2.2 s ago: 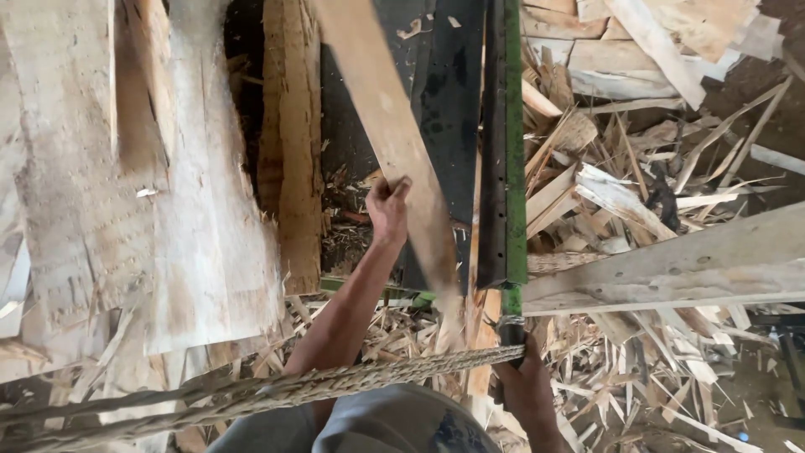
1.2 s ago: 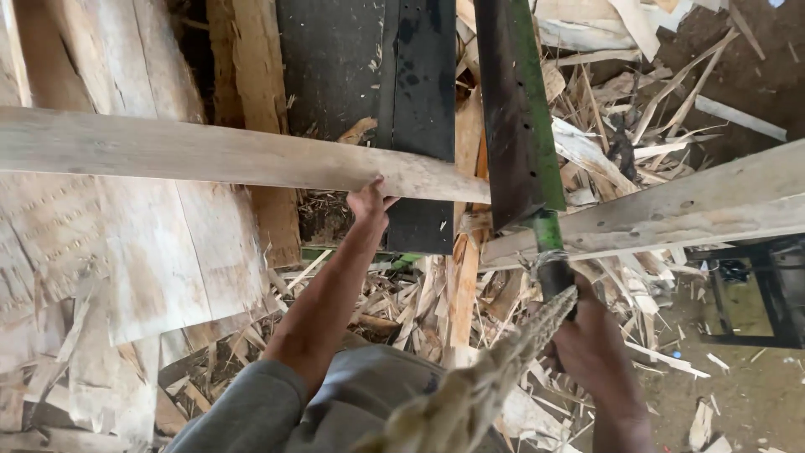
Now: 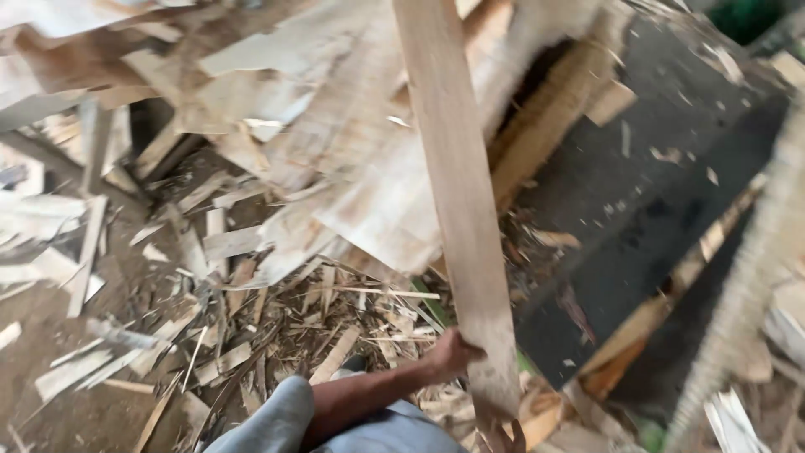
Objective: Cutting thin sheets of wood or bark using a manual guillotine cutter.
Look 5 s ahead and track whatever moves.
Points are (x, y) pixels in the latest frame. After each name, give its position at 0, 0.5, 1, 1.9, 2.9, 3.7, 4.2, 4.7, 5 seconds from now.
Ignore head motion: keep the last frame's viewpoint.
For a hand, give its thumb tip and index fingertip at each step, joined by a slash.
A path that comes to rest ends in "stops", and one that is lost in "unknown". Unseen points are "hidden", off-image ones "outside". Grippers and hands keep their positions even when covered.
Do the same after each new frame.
long narrow veneer strip: (458, 189) (267, 64) hidden hidden hidden hidden hidden hidden hidden
green guillotine blade arm with handle: (698, 315) (698, 315) (698, 315) (698, 315) (698, 315) (698, 315) (698, 315) outside outside
orange veneer piece with white knot: hidden hidden hidden (706, 389) (745, 391) outside (695, 314) (621, 324) (599, 344)
left hand: (485, 355)/(489, 347) (300, 191)/(328, 180) (407, 308)/(412, 301) (481, 408)/(476, 413) (403, 410)/(409, 409) (533, 387)/(533, 382) (610, 333)/(614, 316) (538, 346)/(545, 329) (511, 368)/(518, 350)

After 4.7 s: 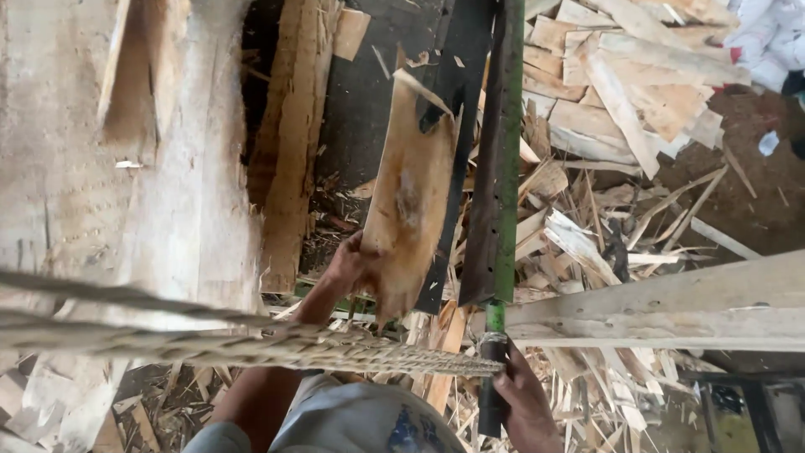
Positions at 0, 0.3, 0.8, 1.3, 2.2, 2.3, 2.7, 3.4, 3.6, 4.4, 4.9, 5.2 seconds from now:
green guillotine blade arm with handle: (498, 170) (492, 177) (500, 193) (521, 189) (512, 194) (514, 197) (507, 195) (506, 200) (482, 205) (493, 192) (494, 196) (501, 200)
orange veneer piece with white knot: (409, 201) (405, 230) (430, 212) (439, 199) (403, 190) (393, 178) (341, 201) (375, 205) (374, 206) (375, 251) (371, 223) (376, 221)
left hand: (380, 255)/(380, 236) (373, 287)/(373, 267) (397, 260)/(398, 246) (405, 254)/(407, 237) (373, 256)/(373, 239) (374, 249)/(370, 235) (353, 224)/(358, 228) (394, 224)/(389, 225) (393, 225)/(387, 220) (345, 246)/(345, 232) (352, 201)/(349, 187) (350, 247)/(350, 255)
right hand: (499, 374)/(490, 345) (469, 377)/(478, 350) (470, 370)/(479, 354) (496, 380)/(514, 346) (469, 380)/(484, 371) (472, 379)/(488, 371) (477, 369)/(491, 364) (483, 376)/(494, 357) (443, 369)/(455, 357) (456, 373)/(473, 365) (463, 373)/(475, 363) (467, 379)/(483, 365)

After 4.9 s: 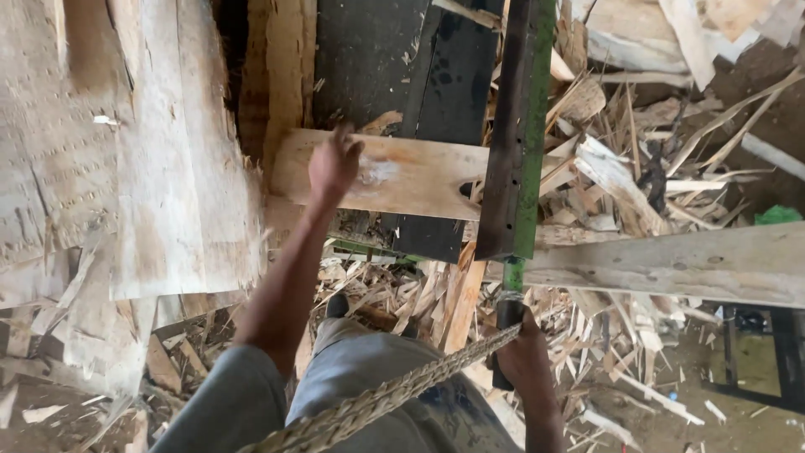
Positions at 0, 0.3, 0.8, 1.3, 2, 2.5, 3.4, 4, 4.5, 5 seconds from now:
green guillotine blade arm with handle: (519, 132) (528, 137) (553, 133) (513, 135) (497, 122) stops
orange veneer piece with white knot: (380, 172) (385, 170) (388, 165) (392, 159) (359, 224) (263, 258) hidden hidden hidden hidden
large pale veneer sheet with hole: (176, 132) (176, 132) (176, 132) (176, 132) (176, 132) (176, 132) (176, 132) outside outside (39, 171)
left hand: (358, 148)/(354, 131) (361, 197)/(362, 206) (372, 188)/(368, 187) (376, 184)/(373, 184) (326, 240)/(327, 230) (199, 301)/(205, 297) (223, 305)/(231, 290) (190, 306)/(209, 298) (200, 272)/(226, 261) (256, 280)/(276, 277)
right hand: (485, 324)/(498, 313) (490, 329)/(506, 313) (530, 333)/(545, 310) (471, 320)/(480, 308) (460, 312)/(453, 301) (360, 287)/(350, 274) (295, 324)/(291, 310) (282, 275)/(304, 246) (285, 224)/(318, 174) (329, 283)/(374, 226)

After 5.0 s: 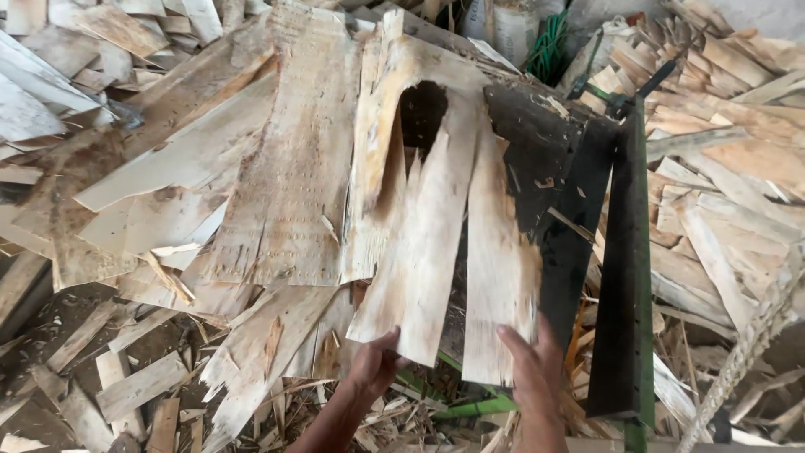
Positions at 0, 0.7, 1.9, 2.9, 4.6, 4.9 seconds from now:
large pale veneer sheet with hole: (447, 201) (452, 230) (485, 231) (449, 234) (512, 275) (514, 297)
left hand: (395, 333)/(407, 338) (438, 429)/(432, 414) (408, 316)/(393, 305) (402, 350)/(410, 351) (411, 368)/(413, 359) (427, 387)/(436, 387)
right hand: (497, 333)/(525, 312) (424, 335)/(460, 317) outside outside unknown

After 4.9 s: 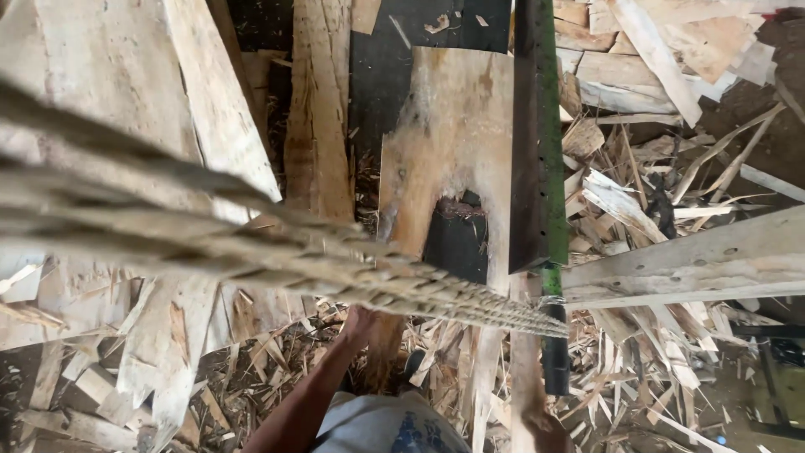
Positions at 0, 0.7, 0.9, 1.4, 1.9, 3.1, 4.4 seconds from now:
green guillotine blade arm with handle: (538, 138) (520, 136) (520, 136) (490, 150) (520, 136) (546, 147) (546, 147)
large pale veneer sheet with hole: (440, 164) (440, 159) (438, 153) (417, 154) (362, 134) (348, 122) (324, 153)
long ragged veneer offcut: hidden hidden hidden (475, 365) (475, 365) (475, 365) (545, 278)
left hand: (374, 299)/(387, 291) (378, 259)/(390, 254) (395, 268)/(392, 247) (386, 265)/(384, 244) (369, 255)/(367, 240) (328, 255)/(306, 232) (438, 264)/(436, 252)
right hand: (524, 438)/(533, 430) (513, 347)/(528, 313) (529, 336)/(536, 306) (482, 338)/(497, 312) (518, 319)/(521, 300) (488, 369)/(504, 374) (553, 338)/(559, 328)

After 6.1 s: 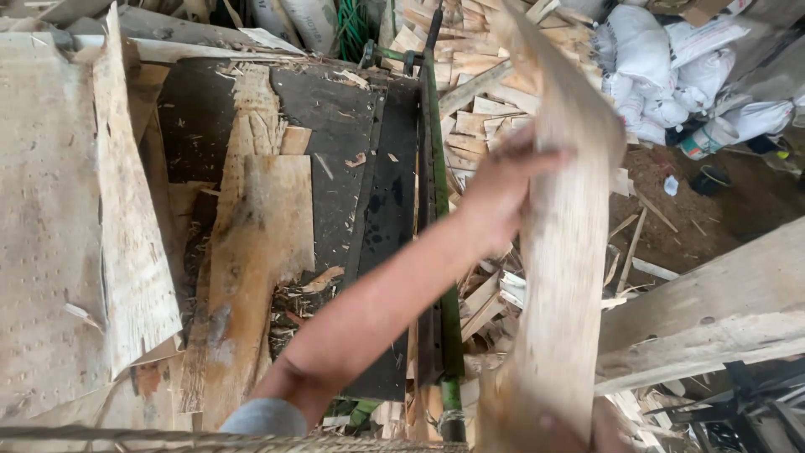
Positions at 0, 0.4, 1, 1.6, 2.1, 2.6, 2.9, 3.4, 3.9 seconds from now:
long ragged veneer offcut: (563, 239) (473, 222) (397, 263) (359, 270) (355, 281) (378, 296) (384, 286) (384, 279) (370, 282)
left hand: (570, 153)/(560, 119) (388, 139)/(398, 142) (379, 290)/(399, 294) (336, 313)/(336, 307) (336, 356)/(331, 349) (345, 353)/(345, 349) (348, 363)/(347, 357) (360, 344)/(359, 337) (357, 303)/(351, 296)
right hand: (552, 400)/(570, 369) (462, 170)/(466, 141) (440, 219)/(446, 193) (541, 342)/(538, 333) (416, 424)/(421, 425) (440, 448)/(436, 448) (443, 436)/(440, 436) (433, 427)/(457, 396) (459, 414)/(453, 393)

